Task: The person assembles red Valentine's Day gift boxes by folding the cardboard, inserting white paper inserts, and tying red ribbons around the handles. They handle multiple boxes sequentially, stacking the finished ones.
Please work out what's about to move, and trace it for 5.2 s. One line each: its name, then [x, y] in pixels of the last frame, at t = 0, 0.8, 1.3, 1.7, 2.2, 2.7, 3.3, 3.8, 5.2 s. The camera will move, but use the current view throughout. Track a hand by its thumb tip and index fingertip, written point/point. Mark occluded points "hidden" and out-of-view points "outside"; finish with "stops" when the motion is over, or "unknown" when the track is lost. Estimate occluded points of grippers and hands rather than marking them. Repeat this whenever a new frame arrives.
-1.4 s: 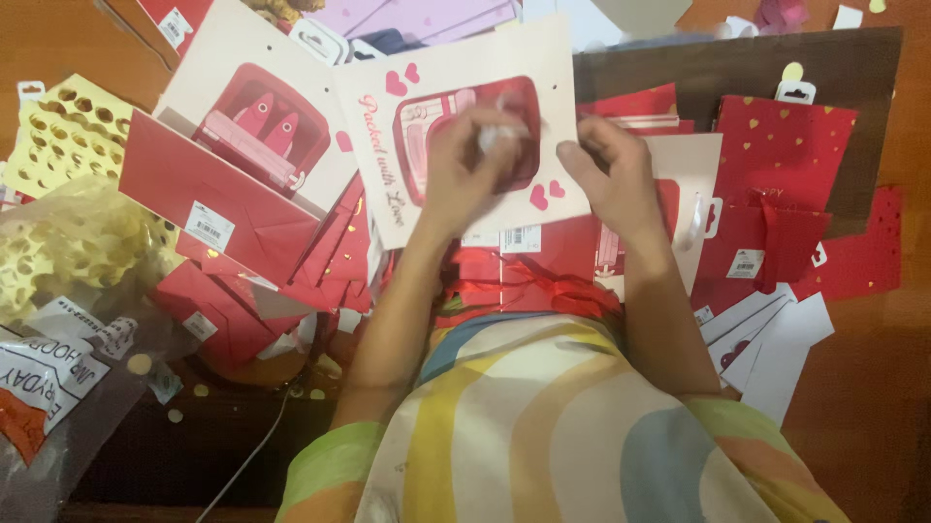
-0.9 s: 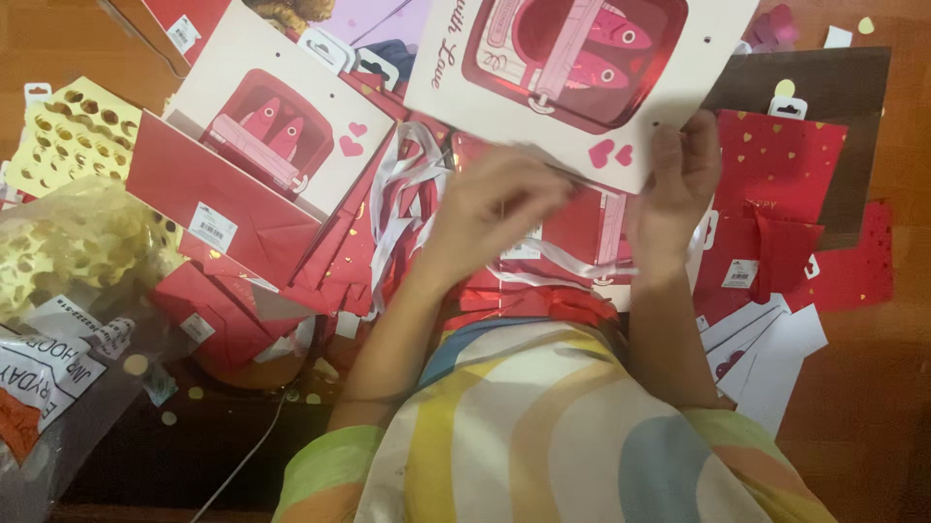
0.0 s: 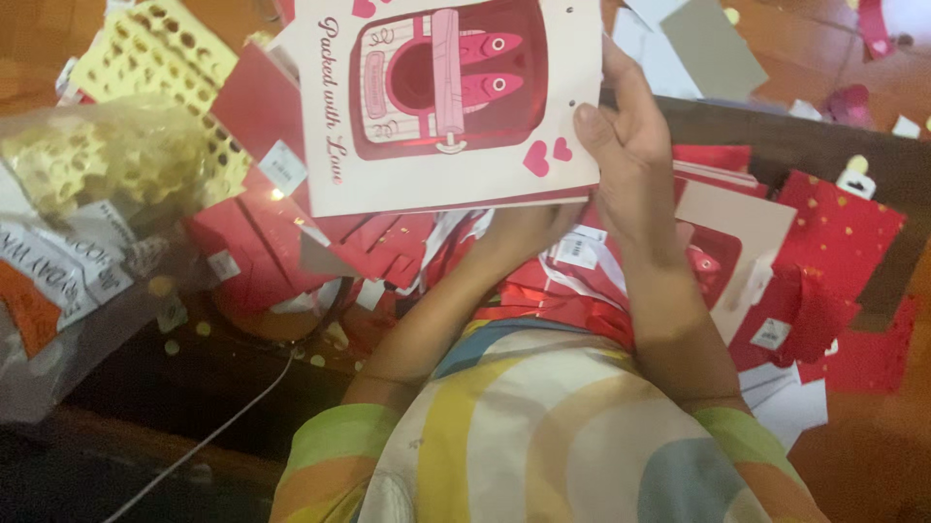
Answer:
cream 'Packed with Love' sardine gift bag: [448, 90] [366, 89] stops
cream sardine gift bag with folded red base: [672, 261] [668, 245] [674, 252] [649, 253] [625, 240] [592, 205] [601, 188] [584, 192] [576, 176]
stack of flat red gift bags: [698, 167] [667, 158] [765, 177] [771, 156] [814, 127] [845, 100] stops
white ribbon handle: [859, 220] [859, 220] [859, 220] [859, 220] [859, 220] [859, 220] [859, 220] [783, 199] [745, 165]
left hand: [589, 186]/[589, 169] [626, 199]/[610, 127] [721, 218]/[722, 152] [712, 200]/[664, 128] [681, 177]/[642, 114] [689, 221]/[705, 205] [690, 173]/[700, 155] [709, 220]/[732, 168] [654, 207]/[662, 197]
right hand: [582, 111]/[577, 66] [720, 166]/[724, 139] [701, 240]/[769, 198] [706, 236]/[800, 194] [682, 210]/[779, 170] [748, 191]/[745, 161] [728, 195]/[750, 152] [744, 195]/[758, 155] [704, 214]/[702, 193]

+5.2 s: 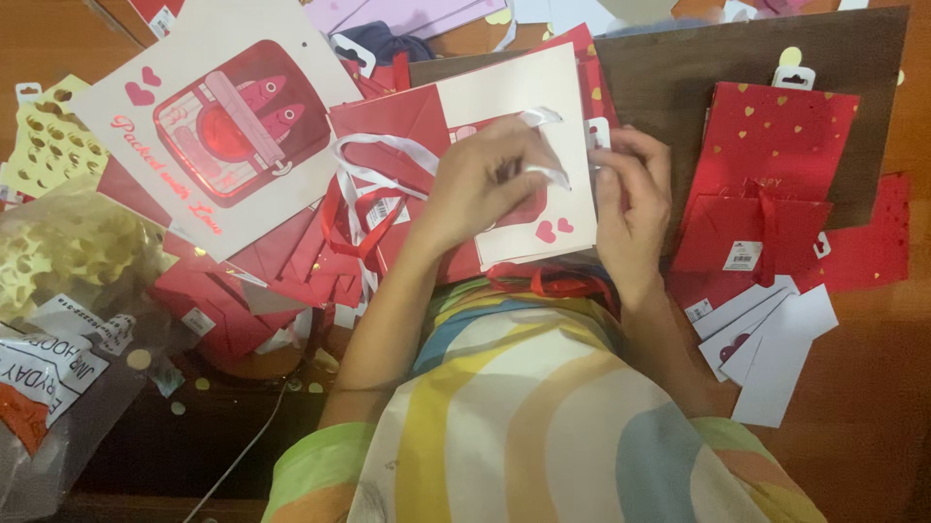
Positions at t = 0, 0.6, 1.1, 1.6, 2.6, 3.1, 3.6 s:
white ribbon handle: [544, 148] [521, 151] [512, 146] [516, 141] [511, 144] stops
left hand: [543, 182]/[547, 170] [541, 209]/[533, 187] [530, 210]/[519, 198] [527, 201]/[514, 194] [528, 170]/[503, 150] [520, 142]/[515, 141] [552, 155]/[541, 123]
right hand: [601, 175]/[591, 154] [562, 204]/[563, 182] [559, 205]/[557, 198] [555, 201]/[555, 194] [567, 185]/[573, 186] [569, 188]/[586, 191] [580, 172]/[573, 175]

